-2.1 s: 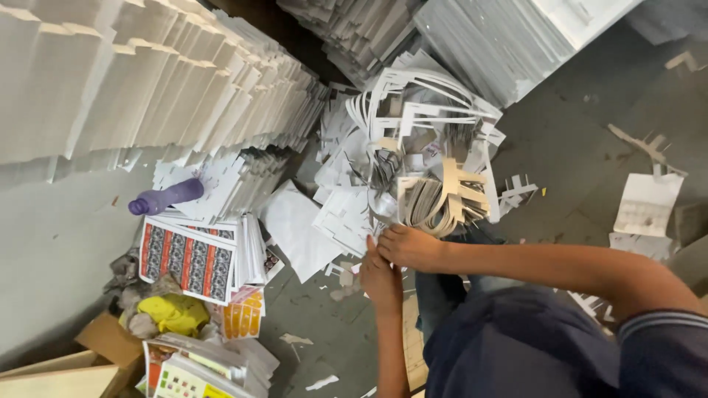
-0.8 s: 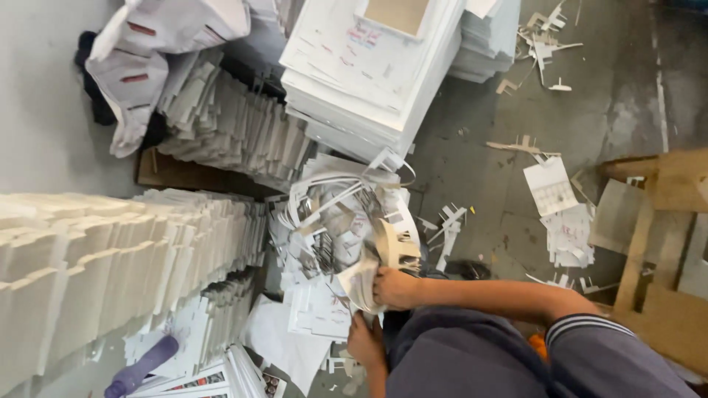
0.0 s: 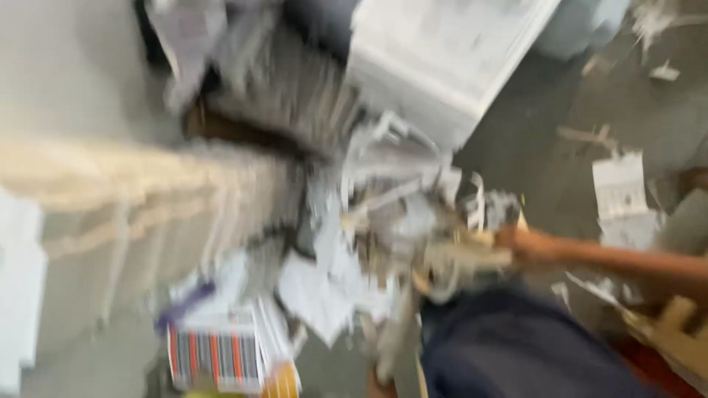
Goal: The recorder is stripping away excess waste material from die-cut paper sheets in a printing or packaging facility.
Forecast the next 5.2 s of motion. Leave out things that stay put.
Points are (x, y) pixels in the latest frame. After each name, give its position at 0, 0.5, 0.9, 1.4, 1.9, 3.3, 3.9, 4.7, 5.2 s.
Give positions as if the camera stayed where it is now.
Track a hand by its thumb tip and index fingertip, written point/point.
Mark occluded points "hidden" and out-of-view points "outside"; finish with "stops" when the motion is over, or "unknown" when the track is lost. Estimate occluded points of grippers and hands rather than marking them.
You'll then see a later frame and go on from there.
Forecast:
tangled bundle of paper trim: (431, 232) (442, 210) (392, 220) (392, 220) (391, 221) (449, 214) (451, 201) (448, 202) (460, 198)
thick stack of box blanks: (395, 326) (415, 307) (404, 337) (394, 325) (398, 301) (414, 287) (413, 289) (416, 287) (419, 287)
left hand: (394, 345)/(379, 341) (413, 347)/(399, 344) (400, 363)/(387, 355) (403, 341)/(365, 322) (400, 322)/(389, 313) (414, 330)/(408, 320) (442, 312)/(421, 299) (443, 311)/(434, 288) (449, 313)/(434, 288)
right hand: (502, 254)/(488, 242) (462, 261)/(443, 226) (415, 305)/(409, 297) (389, 307)/(381, 305) (406, 273)/(404, 268) (444, 287)/(468, 282) (445, 267)/(466, 240) (457, 267)/(443, 244) (466, 265)/(454, 246)

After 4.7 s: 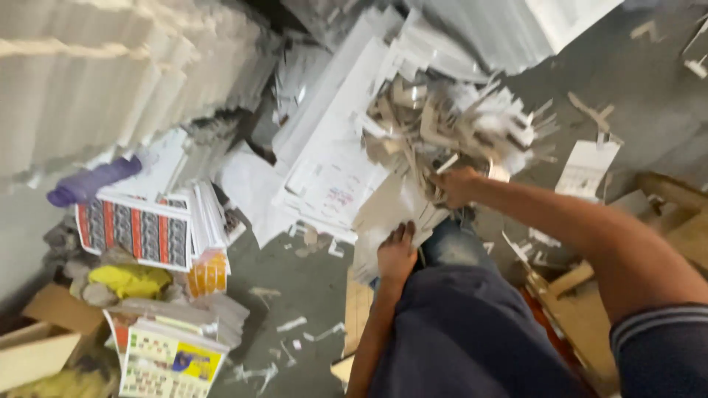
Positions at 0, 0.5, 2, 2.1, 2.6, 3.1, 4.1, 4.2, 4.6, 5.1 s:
tangled bundle of paper trim: (448, 127) (461, 126) (624, 173) (619, 211) (488, 184) stops
thick stack of box blanks: (393, 216) (398, 217) (397, 203) (394, 203) (404, 194) (400, 227) (369, 259) (358, 254) (332, 234) (313, 224)
left hand: (413, 246)/(411, 222) (419, 249)/(413, 222) (400, 241)/(396, 221) (393, 239)/(385, 221) (402, 246)/(399, 236) (357, 320)/(351, 311) (256, 341)/(280, 318) (248, 340)/(265, 322) (247, 314)/(245, 305) (228, 301)/(231, 300)
right hand: (442, 206)/(434, 177) (452, 206)/(447, 183) (681, 265)/(700, 248) (666, 280)/(684, 262) (437, 201)/(413, 189) (398, 268)/(370, 257) (311, 309)/(312, 292) (307, 298)/(308, 282) (287, 272)/(287, 255) (293, 224)/(293, 214)

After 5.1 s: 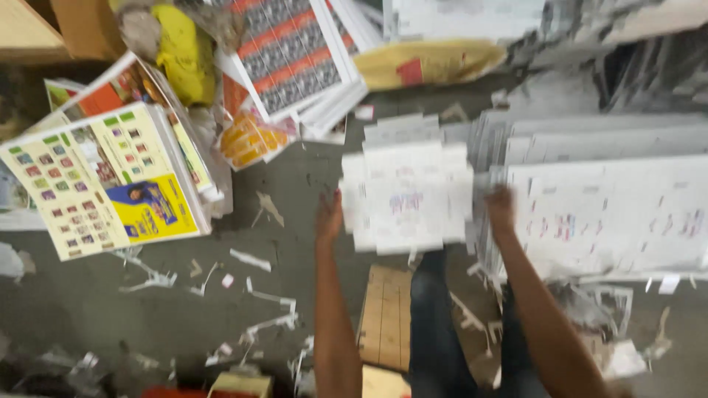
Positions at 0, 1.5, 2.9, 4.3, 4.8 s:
thick stack of box blanks: (406, 199) (389, 145) stops
long paper trim strip: hidden hidden (580, 258) outside outside
left hand: (339, 194)/(321, 193) (492, 262)/(493, 254) (508, 272)/(513, 274) unknown
right hand: (491, 197)/(493, 188) (515, 175)/(525, 143) (511, 168)/(519, 145) outside outside

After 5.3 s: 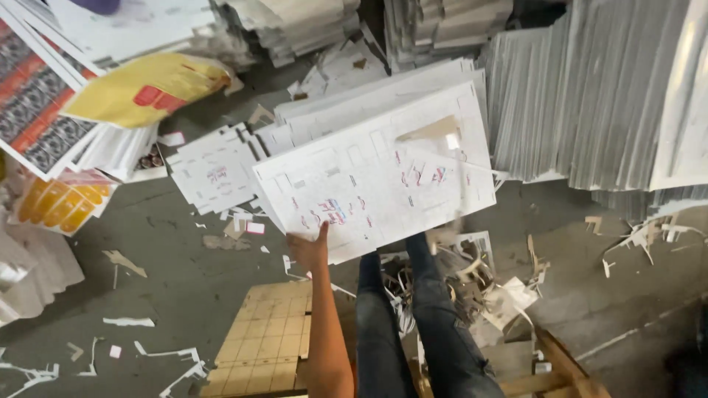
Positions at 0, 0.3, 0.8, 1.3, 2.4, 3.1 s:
thin bunch of box blanks: hidden hidden hidden hidden (290, 253) (203, 175)
long paper trim strip: (477, 221) (425, 204) (510, 233) hidden hidden hidden
left hand: (329, 226)/(285, 236) (329, 222)/(285, 233) (324, 224)/(278, 234) (303, 230)/(281, 231) (284, 332)/(273, 331) (288, 341)/(278, 346)

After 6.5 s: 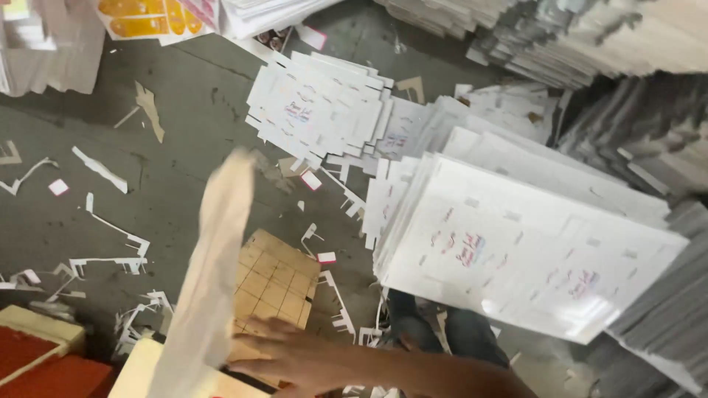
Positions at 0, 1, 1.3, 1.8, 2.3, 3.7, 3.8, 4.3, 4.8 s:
yellow printed sheet with white back: (210, 276) (328, 205) stops
batch of printed die-cut sheets: (525, 252) (525, 252) (525, 252) (525, 252) (525, 252) (493, 261) (495, 263) (509, 278) (491, 264)
left hand: (453, 397)/(410, 375) (435, 378)/(394, 382) (417, 365)/(386, 380) (455, 384)/outside (467, 346)/(450, 359) (524, 329)/(503, 323) (527, 346)/(507, 335) (559, 367)/(524, 351) (516, 321)/(505, 322)
right hand: (277, 397)/(238, 352) (463, 188)/(476, 163) (471, 179)/(486, 152) (463, 183)/(465, 150) (444, 163)/(451, 156) (475, 261)/(493, 259) (489, 263)/(494, 255) (491, 302)/(510, 291) (470, 251)/(478, 250)

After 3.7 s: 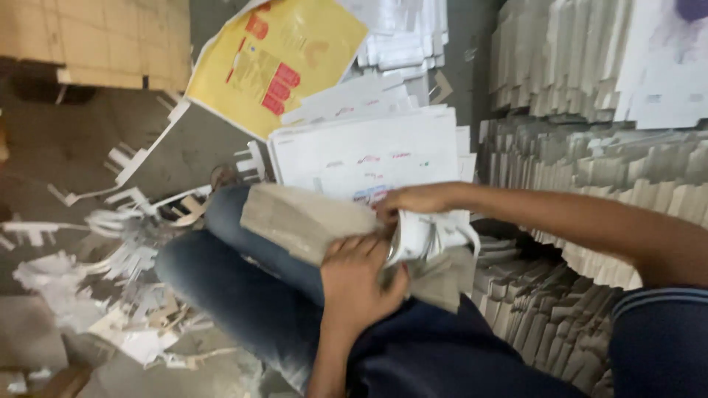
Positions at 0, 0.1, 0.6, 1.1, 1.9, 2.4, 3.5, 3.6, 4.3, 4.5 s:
batch of printed die-cut sheets: (360, 238) (361, 240) (360, 258) (362, 236) (358, 243) (357, 246) (372, 205) (376, 190) (375, 157) (379, 170)
left hand: (408, 265)/(389, 248) (394, 279)/(383, 259) (395, 319)/(374, 287) (414, 251)/(387, 252) (373, 297)/(374, 276) (390, 306)/(386, 285) (407, 241)/(399, 234) (419, 213)/(408, 207) (394, 185)/(397, 173) (337, 252)/(315, 206)
right hand: (385, 205)/(395, 220) (397, 214)/(401, 217) (391, 229)/(402, 242) (434, 172)/(422, 187) (424, 225)/(429, 233) (337, 210)/(349, 213) (401, 309)/(405, 271) (411, 291)/(412, 262) (408, 257)/(411, 230) (410, 264)/(406, 237)

